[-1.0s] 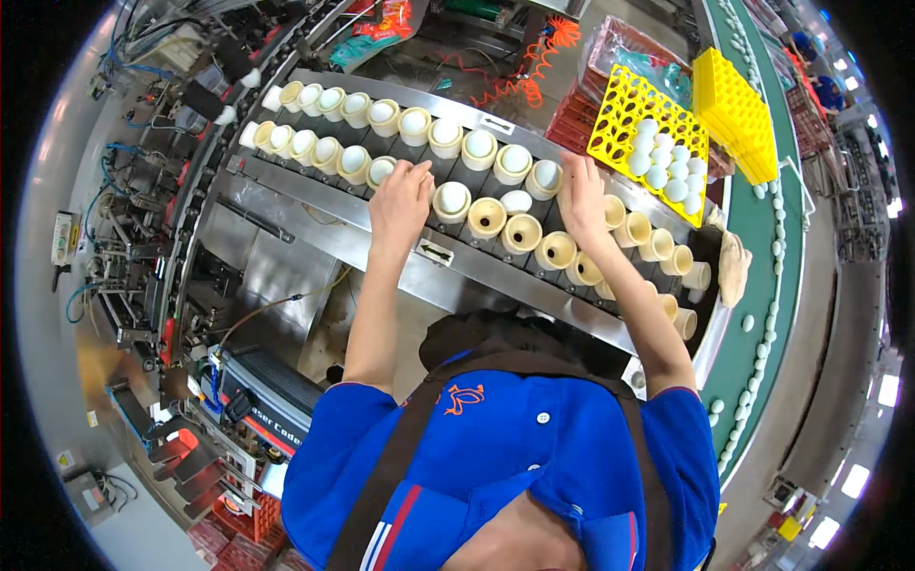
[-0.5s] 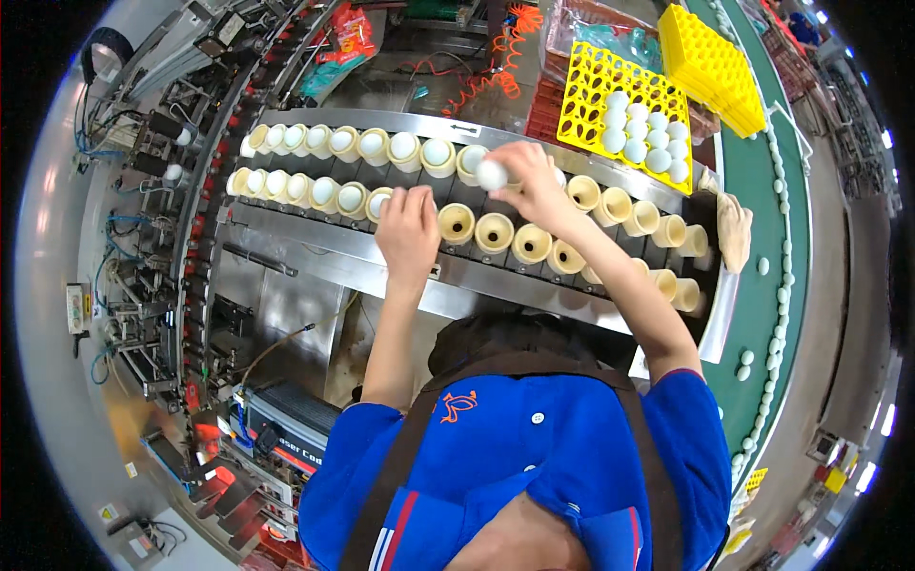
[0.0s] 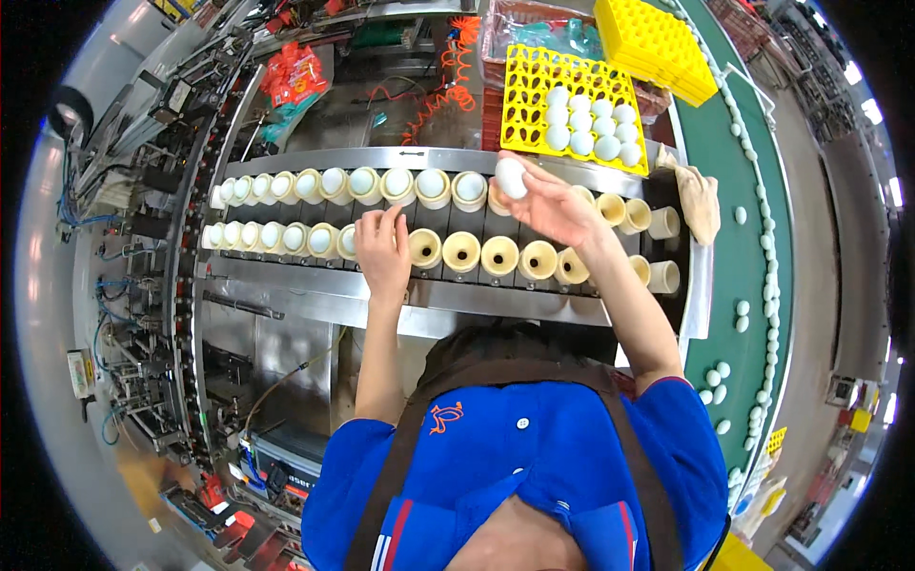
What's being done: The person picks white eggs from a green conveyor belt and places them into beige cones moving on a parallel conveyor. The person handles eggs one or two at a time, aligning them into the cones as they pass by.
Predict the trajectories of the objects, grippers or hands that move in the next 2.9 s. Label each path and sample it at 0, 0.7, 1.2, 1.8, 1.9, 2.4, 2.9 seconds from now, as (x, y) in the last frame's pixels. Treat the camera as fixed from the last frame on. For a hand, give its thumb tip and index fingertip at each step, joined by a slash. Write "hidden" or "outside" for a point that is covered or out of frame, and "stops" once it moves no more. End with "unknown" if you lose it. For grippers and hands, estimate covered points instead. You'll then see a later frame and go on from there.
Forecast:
white egg: hidden (735, 341) (735, 341) (716, 259) (719, 242) (761, 288) (738, 317)
white egg: (742, 308) (742, 308) (742, 308) (742, 308) (742, 308) (778, 276) (753, 275)
white egg: (742, 324) (742, 324) (742, 324) (742, 324) (742, 324) (765, 287) (738, 290)
white egg: hidden (746, 369) (732, 356) (765, 384) (766, 381) (766, 381) hidden
left hand: (403, 219)/(399, 207) (461, 225)/(462, 208) (734, 346)/(741, 344) (731, 241)/(722, 232) (737, 238)/(722, 224) (773, 262)/(772, 277) (746, 273)/(751, 279)
right hand: (528, 172)/(498, 157) (497, 147)/(490, 121) (715, 356)/(724, 346) (759, 380)/(758, 381) (746, 377)/(743, 380) (734, 383)/(732, 383) (717, 362)/(723, 360)

